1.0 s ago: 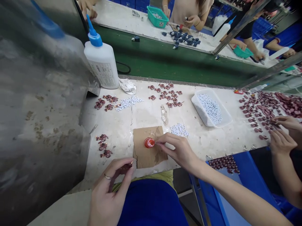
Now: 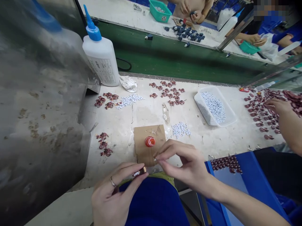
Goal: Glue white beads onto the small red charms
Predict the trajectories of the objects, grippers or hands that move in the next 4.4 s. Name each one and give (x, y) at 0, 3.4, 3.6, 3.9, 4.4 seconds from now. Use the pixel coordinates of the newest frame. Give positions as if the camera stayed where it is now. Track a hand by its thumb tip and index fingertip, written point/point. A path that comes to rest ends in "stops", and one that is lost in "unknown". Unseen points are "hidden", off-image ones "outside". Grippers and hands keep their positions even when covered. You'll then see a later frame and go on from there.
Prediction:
small red charm: (140, 172) (156, 100) stops
small red charm: hidden hidden (123, 178) (131, 168) (145, 166)
tiny white bead: hidden (157, 142) (155, 141) (154, 141) (152, 163)
right hand: (159, 160)/(157, 163) (162, 144)/(158, 145) (158, 143)/(154, 144) (159, 143)/(153, 144) (156, 165)/(154, 165)

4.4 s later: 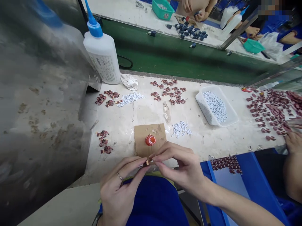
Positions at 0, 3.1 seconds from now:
small red charm: (145, 164) (164, 100)
left hand: (145, 166)/(148, 162) (112, 189)/(112, 179)
right hand: (156, 163)/(154, 163) (160, 141)/(156, 143)

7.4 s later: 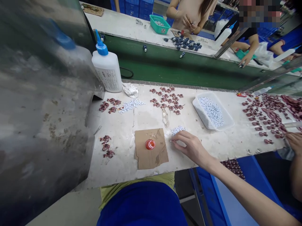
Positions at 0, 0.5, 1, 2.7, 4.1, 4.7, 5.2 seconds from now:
small red charm: hidden hidden (120, 191) (184, 111) stops
tiny white bead: (171, 140) (155, 144) (154, 144) hidden hidden hidden hidden
tiny white bead: hidden hidden hidden hidden (170, 139) (155, 144) (154, 143)
right hand: (174, 141)/(170, 142) (159, 145)/(155, 146) (159, 145)/(154, 147) (183, 112)/(181, 112) (174, 142)/(170, 141) (160, 144)/(156, 146) (158, 145)/(154, 147)

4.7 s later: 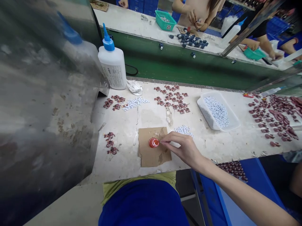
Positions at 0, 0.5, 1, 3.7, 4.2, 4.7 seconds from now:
small red charm: hidden (128, 175) (148, 170) (175, 107) stops
tiny white bead: (159, 142) (158, 142) (156, 163) hidden hidden hidden
tiny white bead: hidden hidden hidden (175, 136) (168, 141) (158, 142)
right hand: (164, 143)/(160, 145) (162, 143)/(158, 145) (160, 166)/(158, 166) (179, 138)/(175, 138) (171, 143)/(169, 143) (163, 144)/(158, 145)

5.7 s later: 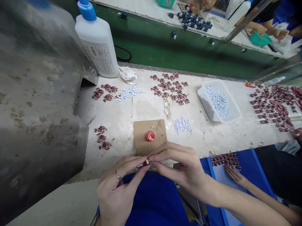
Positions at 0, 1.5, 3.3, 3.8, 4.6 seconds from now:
small red charm: (144, 163) (172, 91) hidden hidden hidden
small red charm: hidden hidden (115, 188) (130, 154) (144, 156)
tiny white bead: hidden hidden (157, 130) (154, 135) (148, 153)
right hand: (155, 166)/(149, 164) (174, 94)/(170, 93) (162, 131)/(158, 132) (158, 136)/(154, 138) (154, 157)/(149, 157)

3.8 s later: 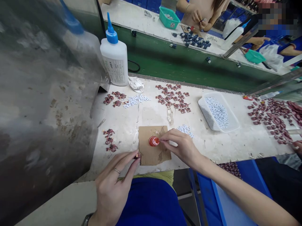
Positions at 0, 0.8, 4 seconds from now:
small red charm: (137, 156) (150, 158) hidden
tiny white bead: (159, 139) (155, 155) hidden
left hand: (135, 162)/(139, 154) (149, 162)/(152, 156) (115, 185)/(118, 178)
right hand: (162, 141)/(159, 142) (160, 159)/(156, 158) (179, 144)/(171, 144)

